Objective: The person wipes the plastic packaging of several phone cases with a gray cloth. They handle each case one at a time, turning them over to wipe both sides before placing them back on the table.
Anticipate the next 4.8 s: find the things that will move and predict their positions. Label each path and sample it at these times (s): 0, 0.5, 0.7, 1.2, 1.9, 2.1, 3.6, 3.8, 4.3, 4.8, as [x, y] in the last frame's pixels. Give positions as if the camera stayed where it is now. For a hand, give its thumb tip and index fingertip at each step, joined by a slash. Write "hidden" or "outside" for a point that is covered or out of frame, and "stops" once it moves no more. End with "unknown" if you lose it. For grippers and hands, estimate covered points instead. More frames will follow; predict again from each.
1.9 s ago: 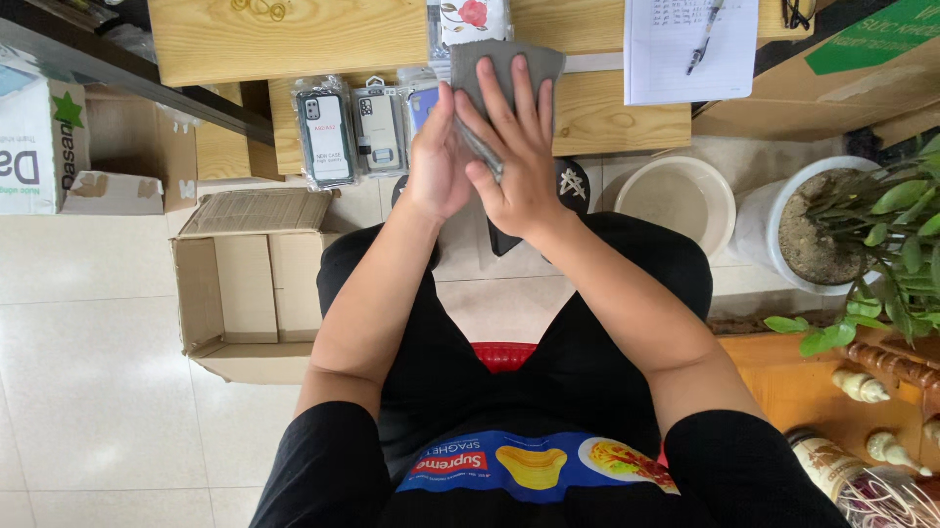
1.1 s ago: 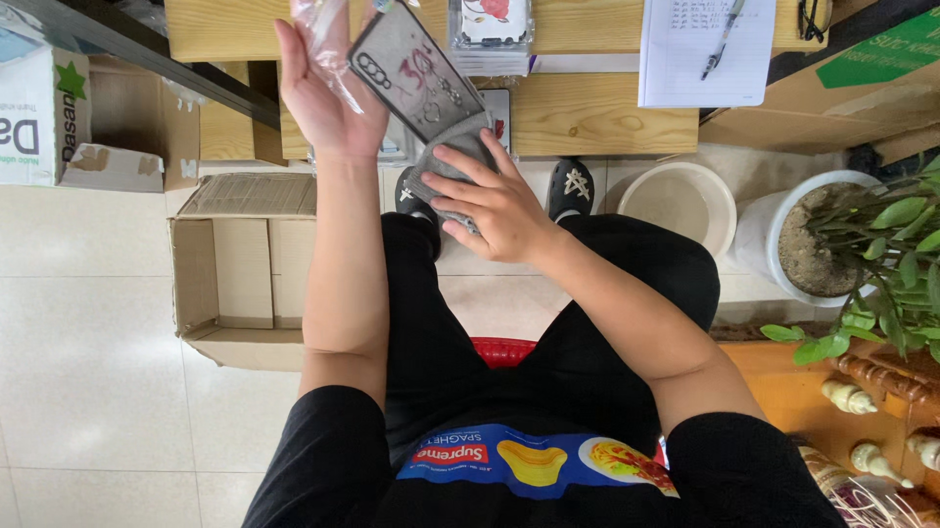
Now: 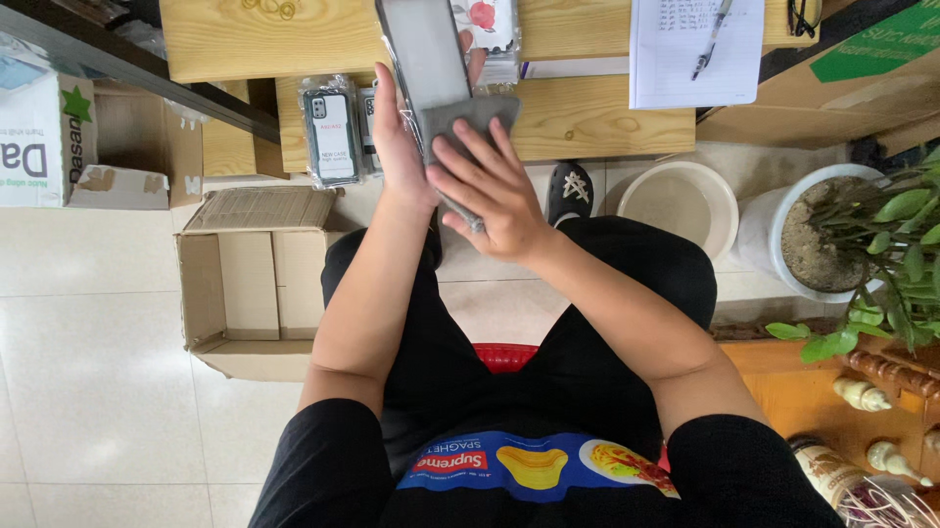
gray cloth: [470, 139] [545, 81] [564, 76] [515, 131] [554, 76] [594, 55] [593, 84] [489, 125] [465, 141] [508, 150]
black-rimmed clear phone case in plastic bag: [432, 66] [518, 132] [536, 141] [483, 73] [537, 137] [558, 144] [479, 86] [478, 56] [453, 68] [403, 75]
left hand: [377, 74]/[461, 42] [501, 129]/[547, 111] [554, 169]/[569, 134] [472, 122]/[440, 24] [550, 173]/[538, 80] [551, 213]/[564, 99] [456, 101]/[480, 89] [438, 87]/[485, 89] [397, 71]/[460, 57] [337, 60]/[396, 15]
right hand: [446, 226]/[429, 176] [511, 154]/[503, 87] [555, 109]/[547, 52] [508, 212]/[480, 141] [545, 107]/[550, 40] [601, 65]/[599, 19] [626, 102]/[592, 47] [451, 215]/[428, 151] [445, 212]/[423, 180] [525, 146]/[498, 133]

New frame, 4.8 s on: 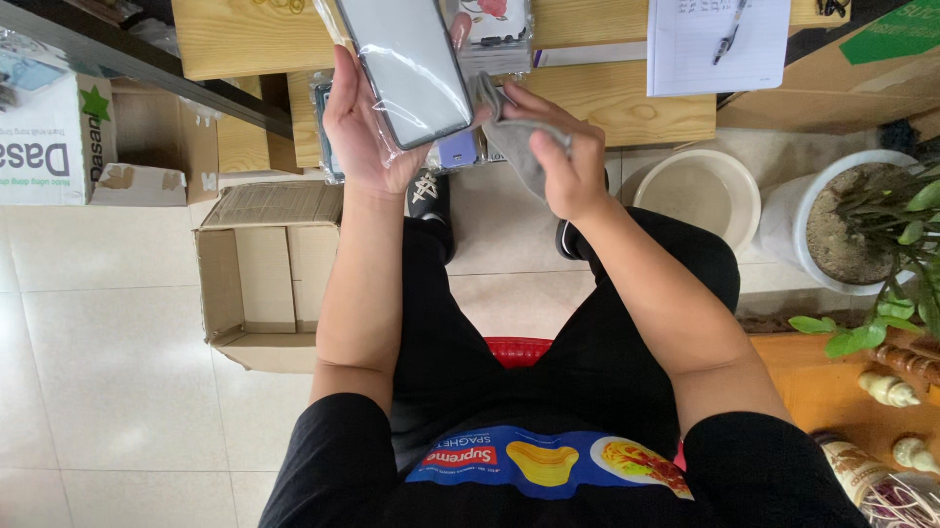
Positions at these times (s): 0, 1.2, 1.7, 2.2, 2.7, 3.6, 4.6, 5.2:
gray cloth: [517, 141] [483, 121] [546, 115] [495, 104] [478, 124] [577, 69] [528, 84] [595, 81]
black-rimmed clear phone case in plastic bag: [408, 66] [425, 71] [412, 63] [491, 34] [465, 55] [543, 165] [519, 174] [505, 127]
left hand: [342, 52]/[401, 4] [363, 56]/[445, 15] [327, 55]/[399, 10] [463, 107]/[497, 77] [413, 71]/[492, 45] [556, 160]/[561, 91] [515, 149]/[520, 147] [487, 150]/[508, 56]
right hand: [534, 136]/[506, 123] [494, 182]/[459, 151] [597, 94]/[584, 93] [470, 202]/[458, 121] [481, 222]/[447, 156] [628, 66]/[601, 41] [523, 152]/[496, 93] [678, 58]/[616, 38]

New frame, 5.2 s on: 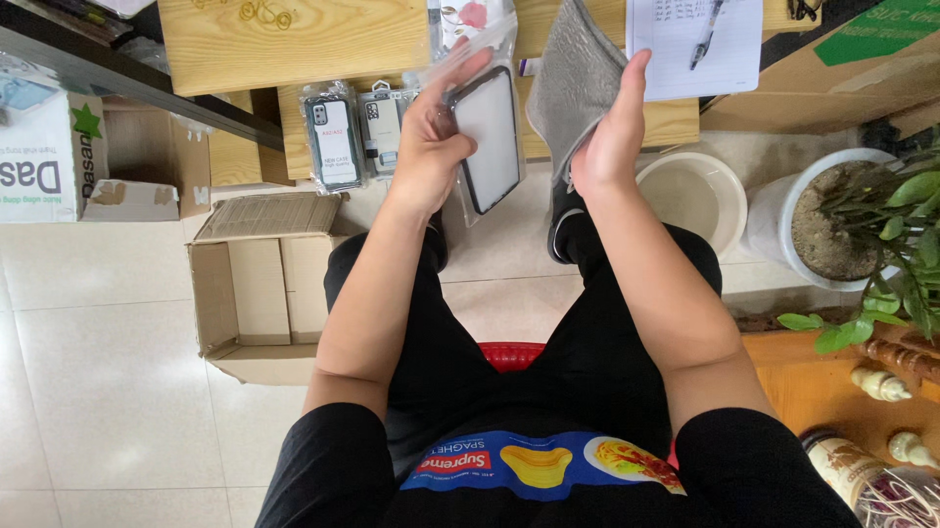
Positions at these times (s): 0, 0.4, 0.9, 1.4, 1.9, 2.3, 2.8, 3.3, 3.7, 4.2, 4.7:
gray cloth: [573, 88] [498, 107] [534, 85] [542, 101] [562, 94] [499, 125] [532, 93] [489, 132] [511, 108] [527, 98] [495, 138]
black-rimmed clear phone case in plastic bag: [486, 135] [493, 192] [502, 175] [451, 128] [369, 91] [416, 101] [502, 151] [481, 99] [475, 137] [503, 170] [515, 99]
left hand: [469, 158]/[485, 67] [507, 165]/[513, 101] [513, 165]/[506, 84] [399, 83]/[407, 21] [274, 54]/[283, 7] [337, 67]/[347, 7] [518, 157]/[516, 85] [507, 144]/[519, 117] [501, 166]/[513, 103] [514, 169]/[515, 83] [521, 144]/[485, 58]
right hand: [650, 64]/[591, 47] [502, 167]/[480, 108] [522, 119]/[541, 53] [617, 92]/[548, 63] [625, 77]/[594, 63] [498, 155]/[480, 105] [530, 121]/[532, 59] [471, 212]/[443, 154] [491, 174]/[479, 126] [520, 158]/[498, 111] [485, 190]/[466, 152]

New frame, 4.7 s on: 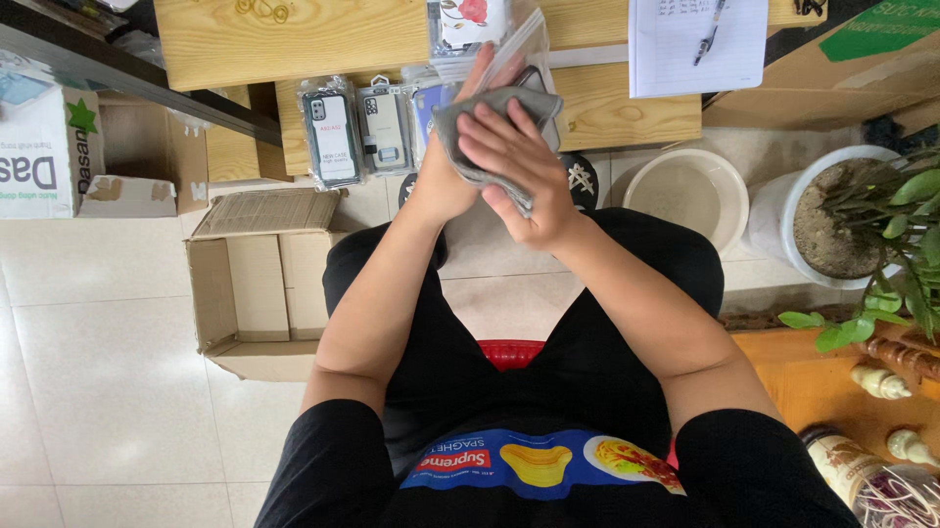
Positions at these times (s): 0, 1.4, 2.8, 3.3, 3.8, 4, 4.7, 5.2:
gray cloth: [493, 135] [517, 102] [558, 83] [520, 95] [520, 96] [528, 97] [503, 89] [556, 76]
black-rimmed clear phone case in plastic bag: [514, 95] [493, 187] [503, 171] [491, 192] [493, 193] [491, 188] [494, 189] [507, 182]
left hand: [520, 141]/[484, 54] [508, 159]/[512, 130] [487, 181]/[510, 72] [482, 185]/[505, 84] [487, 178]/[499, 83] [479, 179]/[488, 78] [507, 143]/[506, 68] [495, 188]/[520, 75]
right hand: [483, 188]/[464, 149] [509, 171]/[479, 116] [571, 75]/[547, 68] [522, 149]/[492, 112] [523, 144]/[497, 115] [541, 125]/[516, 99] [493, 130]/[498, 74] [569, 72]/[553, 63]

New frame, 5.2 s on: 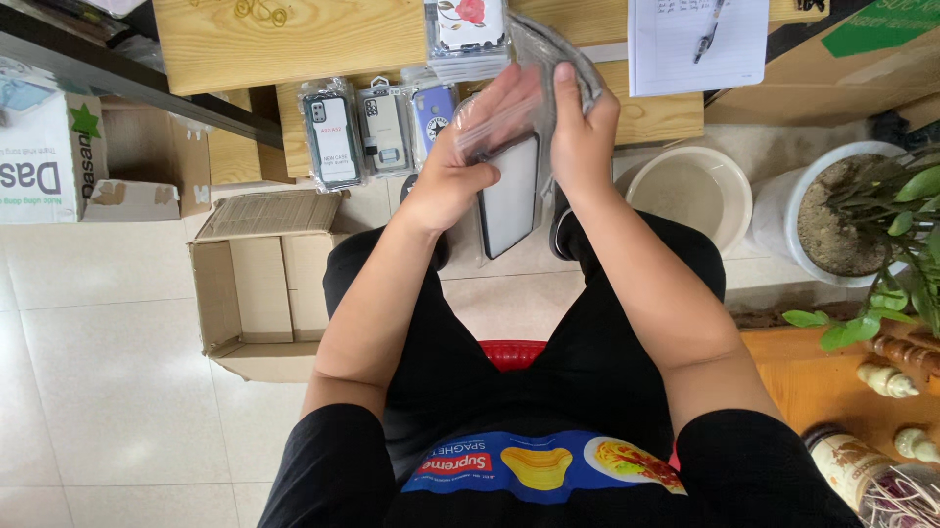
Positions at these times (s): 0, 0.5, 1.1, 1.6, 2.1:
gray cloth: [555, 76] [515, 100] [516, 97] [551, 93] [511, 92]
black-rimmed clear phone case in plastic bag: [507, 183] [497, 205] [496, 193] [473, 167] [499, 196]
left hand: [494, 189]/[519, 76] [507, 168]/[508, 112] [491, 179]/[492, 80] [462, 162]/[458, 51] [502, 169]/[504, 69]
right hand: [568, 73]/[552, 63] [504, 161]/[472, 120] [520, 131]/[502, 92] [579, 69]/[562, 94] [506, 126]/[507, 72]

